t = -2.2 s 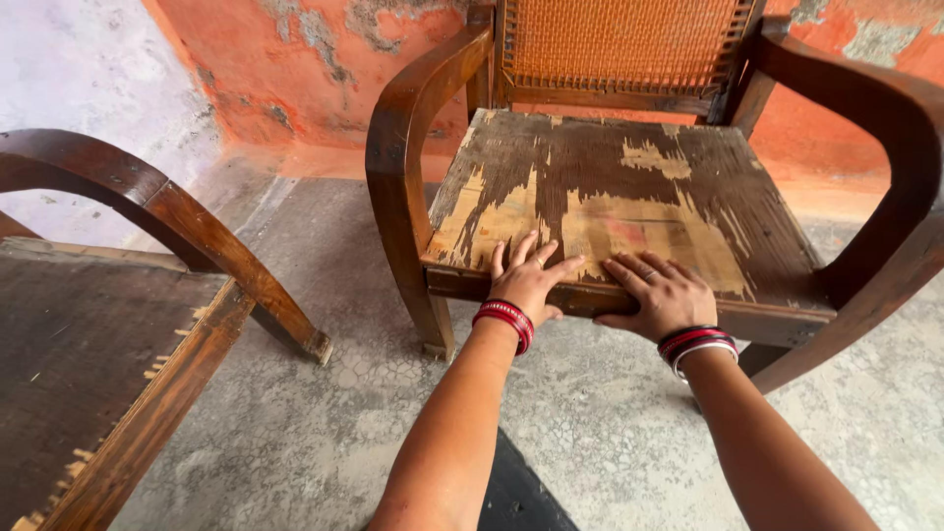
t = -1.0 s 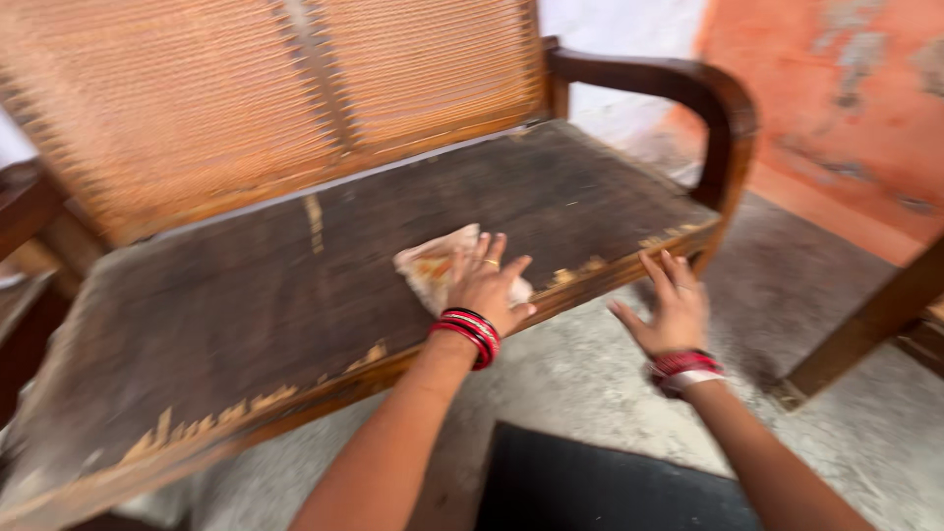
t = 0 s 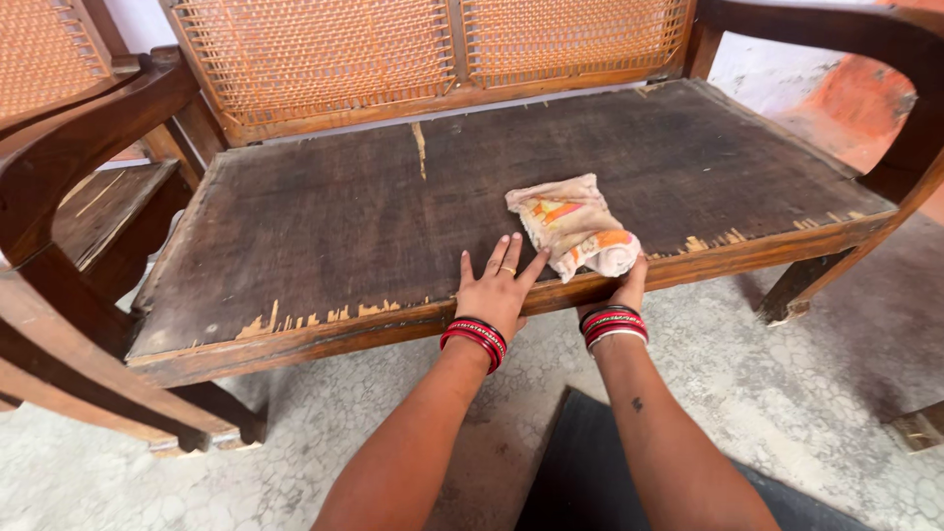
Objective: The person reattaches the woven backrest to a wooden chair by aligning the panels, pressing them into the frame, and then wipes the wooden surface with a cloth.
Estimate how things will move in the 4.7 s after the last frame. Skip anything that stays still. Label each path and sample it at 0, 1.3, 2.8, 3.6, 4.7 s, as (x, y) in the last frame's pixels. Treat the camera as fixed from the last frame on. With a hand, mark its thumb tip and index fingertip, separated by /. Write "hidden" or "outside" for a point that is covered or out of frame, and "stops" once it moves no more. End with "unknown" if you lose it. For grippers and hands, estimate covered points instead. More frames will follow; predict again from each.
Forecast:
long wooden bench with woven backrest: (472, 184) (492, 169) (494, 172) (492, 179) (477, 159)
left hand: (522, 321)/(546, 247) (534, 311)/(540, 255) (466, 312)/(479, 280) (467, 322)/(482, 285) (381, 297)/(379, 274)
right hand: (644, 247)/(611, 233) (673, 233)/(629, 217) (683, 265)/(700, 276) (674, 269)/(701, 283) (414, 292)/(408, 271)

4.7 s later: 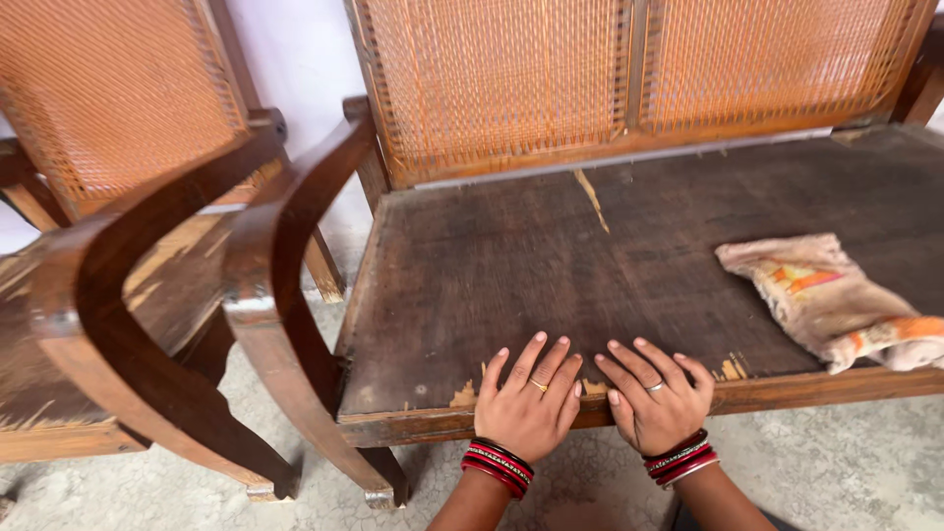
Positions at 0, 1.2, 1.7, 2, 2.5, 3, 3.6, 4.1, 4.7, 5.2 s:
pale pink cloth with orange print: (819, 299) (699, 301) (738, 324) (732, 325) (531, 322) (403, 389) (400, 355) (441, 367) (431, 397) (435, 392)
left hand: (576, 385)/(572, 357) (577, 396)/(560, 348) (571, 368)/(540, 331) (575, 361)/(543, 328) (508, 356)/(474, 325) (507, 353)/(471, 316) (465, 335)/(439, 321) (522, 405)/(479, 380) (530, 397)/(500, 361) (535, 411)/(524, 394)
right hand: (612, 384)/(602, 357) (686, 324)/(692, 315) (745, 350)/(741, 336) (704, 348)/(719, 330) (496, 353)/(489, 316) (453, 393)/(446, 359) (453, 393)/(436, 368) (447, 347)/(418, 353) (418, 377)/(398, 388) (419, 383)/(403, 388)

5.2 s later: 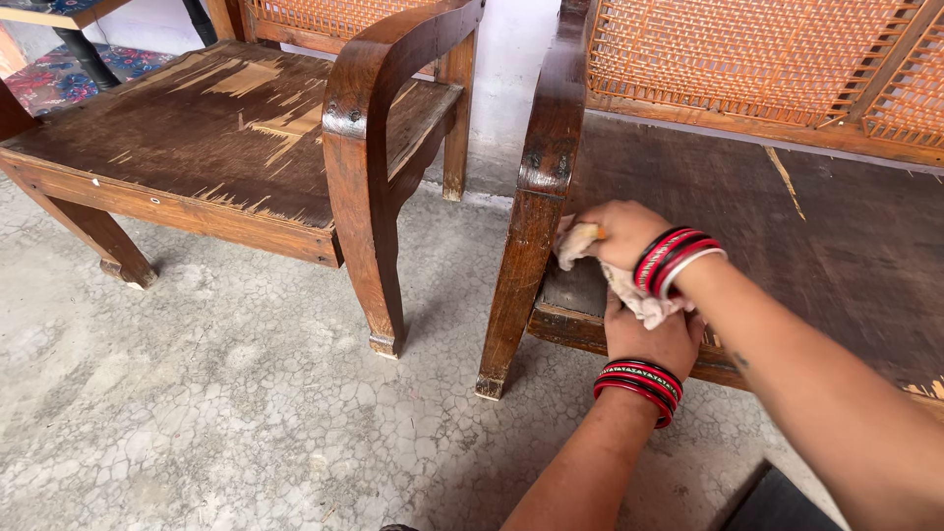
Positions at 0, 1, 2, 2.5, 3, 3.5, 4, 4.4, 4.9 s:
pale pink cloth with orange print: (612, 268) (594, 274) (616, 281) (609, 270) (577, 356) (623, 255) (618, 280) (614, 274) (600, 282)
left hand: (695, 315)/(678, 299) (693, 343)/(674, 308) (497, 345)/(484, 325) (490, 349)/(475, 323) (471, 360)/(458, 340) (580, 322)/(566, 290) (599, 330)/(593, 300) (605, 334)/(592, 306) (604, 337)/(593, 306)
right hand: (584, 259)/(563, 259) (579, 267)/(561, 254) (585, 279)/(567, 246) (589, 300)/(552, 286) (540, 376)/(522, 367) (603, 258)/(590, 225) (572, 240)/(549, 233) (546, 246)/(556, 230) (549, 248)/(543, 246)

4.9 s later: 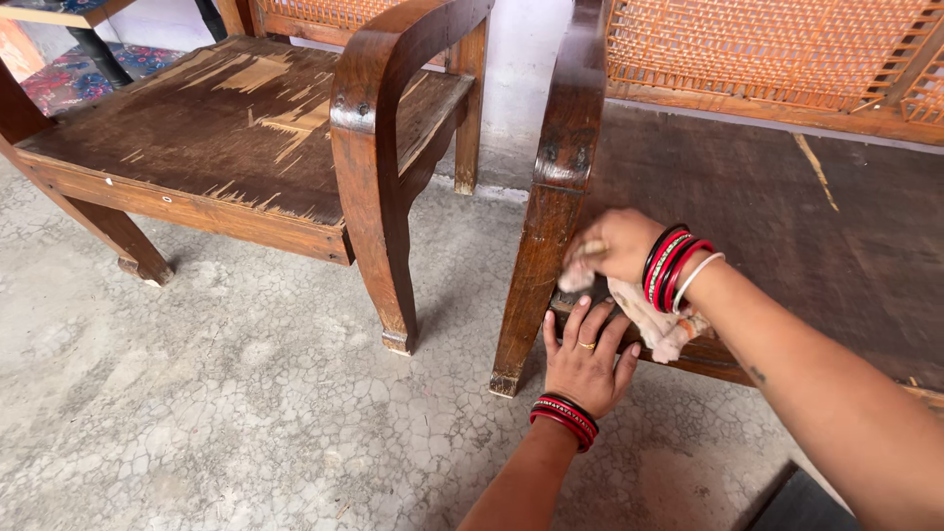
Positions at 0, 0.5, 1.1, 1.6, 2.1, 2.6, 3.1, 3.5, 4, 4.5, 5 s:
pale pink cloth with orange print: (631, 295) (661, 290) (697, 291) (677, 295) (604, 246) (655, 271) (646, 292) (660, 286) (669, 270) (638, 294) (637, 288)
left hand: (635, 351)/(623, 320) (622, 373)/(642, 312) (604, 364)/(626, 338) (605, 365)/(626, 348) (536, 267)/(523, 223) (569, 326)/(584, 292) (620, 368)/(630, 335) (655, 388)/(649, 359) (637, 398)/(648, 369) (631, 400)/(638, 378) (629, 401)/(626, 387)
right hand: (578, 260)/(573, 258) (617, 261)/(606, 257) (668, 276)/(639, 268) (665, 281)/(630, 270) (607, 280)/(568, 271) (648, 277)/(621, 266) (630, 253)/(636, 243) (583, 323)/(598, 264) (626, 265)/(600, 267) (625, 277)/(608, 272) (619, 270)/(624, 266)

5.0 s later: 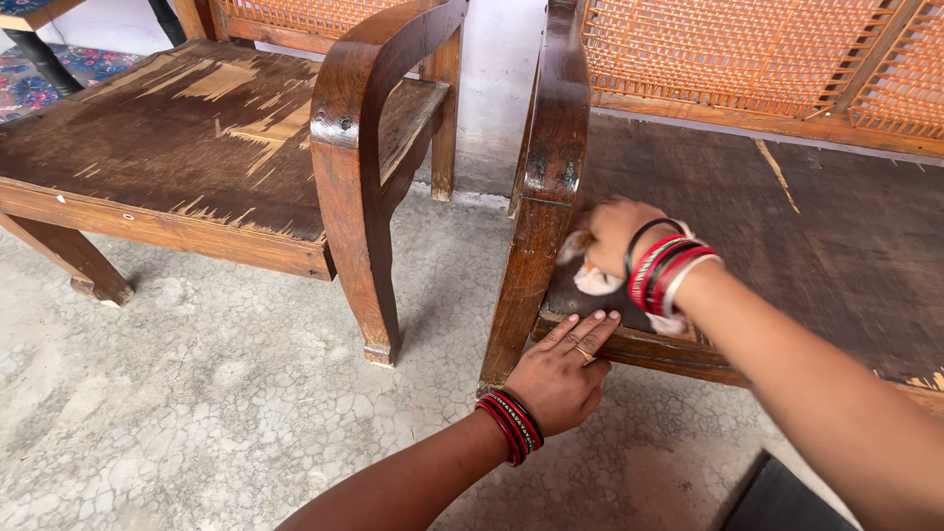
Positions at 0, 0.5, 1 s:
pale pink cloth with orange print: (608, 273) (633, 257) (608, 278)
left hand: (603, 383)/(599, 370) (595, 387)/(594, 370) (594, 404)/(605, 388)
right hand: (591, 255)/(595, 251) (572, 270)/(573, 263) (578, 281)/(569, 284)

